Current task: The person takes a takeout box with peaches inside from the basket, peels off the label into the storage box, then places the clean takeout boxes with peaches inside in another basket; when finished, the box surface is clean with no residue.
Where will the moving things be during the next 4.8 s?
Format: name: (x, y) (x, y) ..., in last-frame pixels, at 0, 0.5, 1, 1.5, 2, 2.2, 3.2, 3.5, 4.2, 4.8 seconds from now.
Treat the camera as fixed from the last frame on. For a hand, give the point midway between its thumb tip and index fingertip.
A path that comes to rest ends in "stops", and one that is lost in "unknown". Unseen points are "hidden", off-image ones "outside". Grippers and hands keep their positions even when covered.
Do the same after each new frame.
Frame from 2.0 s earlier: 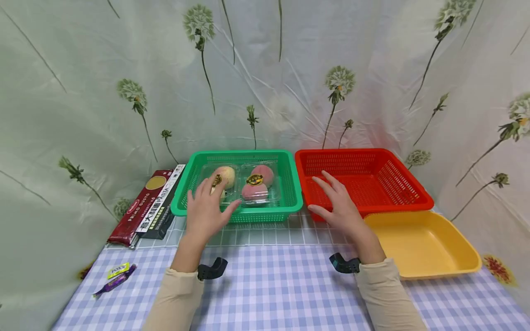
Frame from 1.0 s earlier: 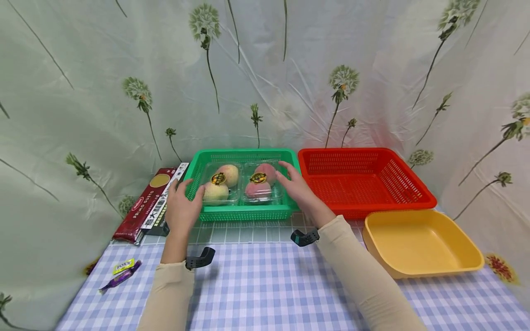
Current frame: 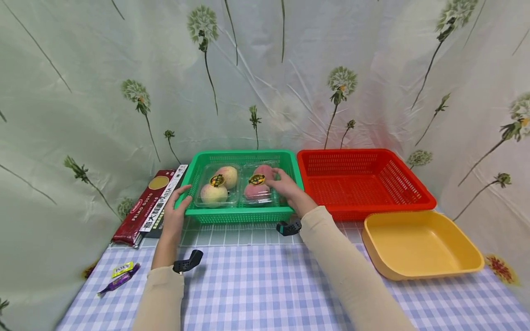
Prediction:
clear plastic box with two pink peaches: (259, 184) (259, 182) (261, 183) (263, 183) (270, 178) (274, 185) (288, 241) (290, 248) stops
round black and gold label: (257, 179) (255, 177) (256, 177) (257, 178) (270, 168) (278, 176) (294, 238) (294, 247) (295, 242) (295, 242)
left hand: (185, 191) (185, 191) (184, 192) (184, 192) (183, 192) (183, 192) (212, 182) (250, 202) (271, 242) (271, 240)
right hand: (266, 175) (264, 171) (266, 174) (272, 173) (292, 167) (298, 173) (304, 214) (302, 222) (302, 228) (293, 235)

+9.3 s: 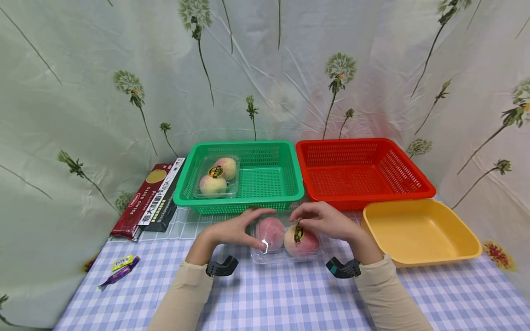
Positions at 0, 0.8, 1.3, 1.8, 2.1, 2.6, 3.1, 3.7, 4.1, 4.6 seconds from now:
clear plastic box with two pink peaches: (287, 238) (286, 238) (286, 239) (286, 240) (287, 243) (288, 251) (289, 257) (294, 250) (308, 217) (340, 179)
round black and gold label: (298, 234) (336, 204) (379, 212) (384, 223) (385, 225) stops
left hand: (269, 231) (268, 232) (268, 231) (271, 225) (273, 226) (275, 223) (279, 230) (281, 224) (283, 194) (315, 164)
right hand: (292, 224) (332, 202) (375, 208) (380, 223) (382, 223) (390, 216) (406, 189) stops

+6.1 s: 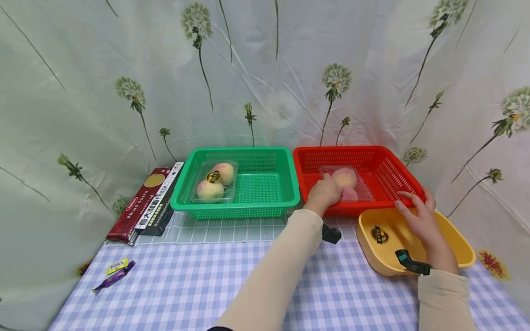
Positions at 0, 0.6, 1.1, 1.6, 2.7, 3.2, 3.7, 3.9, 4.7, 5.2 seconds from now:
clear plastic box with two pink peaches: (346, 184) (362, 184) stops
left hand: (332, 184) (347, 182) (335, 195) (304, 199) (215, 181) (187, 180) (184, 188) stops
right hand: (398, 199) (399, 199) (399, 199) (399, 199) (347, 179) (286, 180) (257, 177) (246, 181) (228, 181) (233, 180)

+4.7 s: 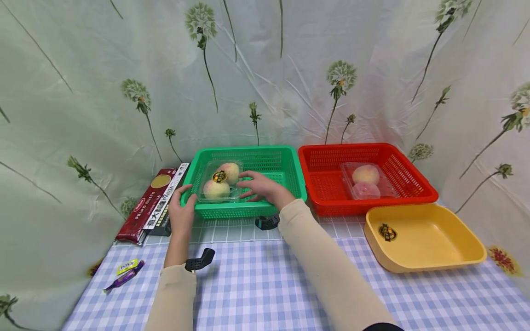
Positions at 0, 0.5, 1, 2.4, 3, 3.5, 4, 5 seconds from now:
clear plastic box with two yellow-pink peaches: (222, 180) (225, 182) (241, 181) (255, 173) (271, 194) (287, 221) (292, 241) (300, 243)
round black and gold label: (219, 176) (222, 175) (236, 177) (259, 162) (279, 184) (296, 210) (296, 233) (302, 237)
left hand: (189, 190) (188, 191) (189, 190) (188, 190) (186, 191) (184, 186) (209, 177) (281, 239)
right hand: (234, 181) (239, 180) (249, 176) (276, 162) (296, 181) (311, 200) (308, 216) (313, 223)

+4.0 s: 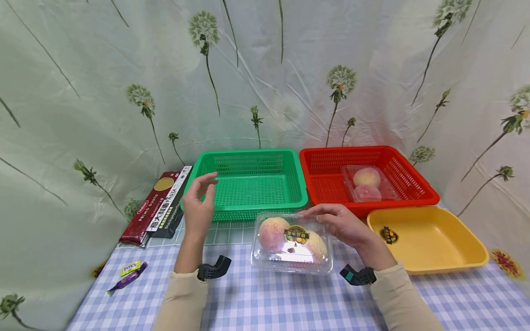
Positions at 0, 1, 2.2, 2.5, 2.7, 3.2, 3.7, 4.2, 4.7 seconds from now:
left hand: (211, 179) (282, 240) stops
right hand: (308, 218) (313, 225) (296, 239) (295, 240) (295, 241) (296, 240) (301, 240) (304, 240) (304, 232)

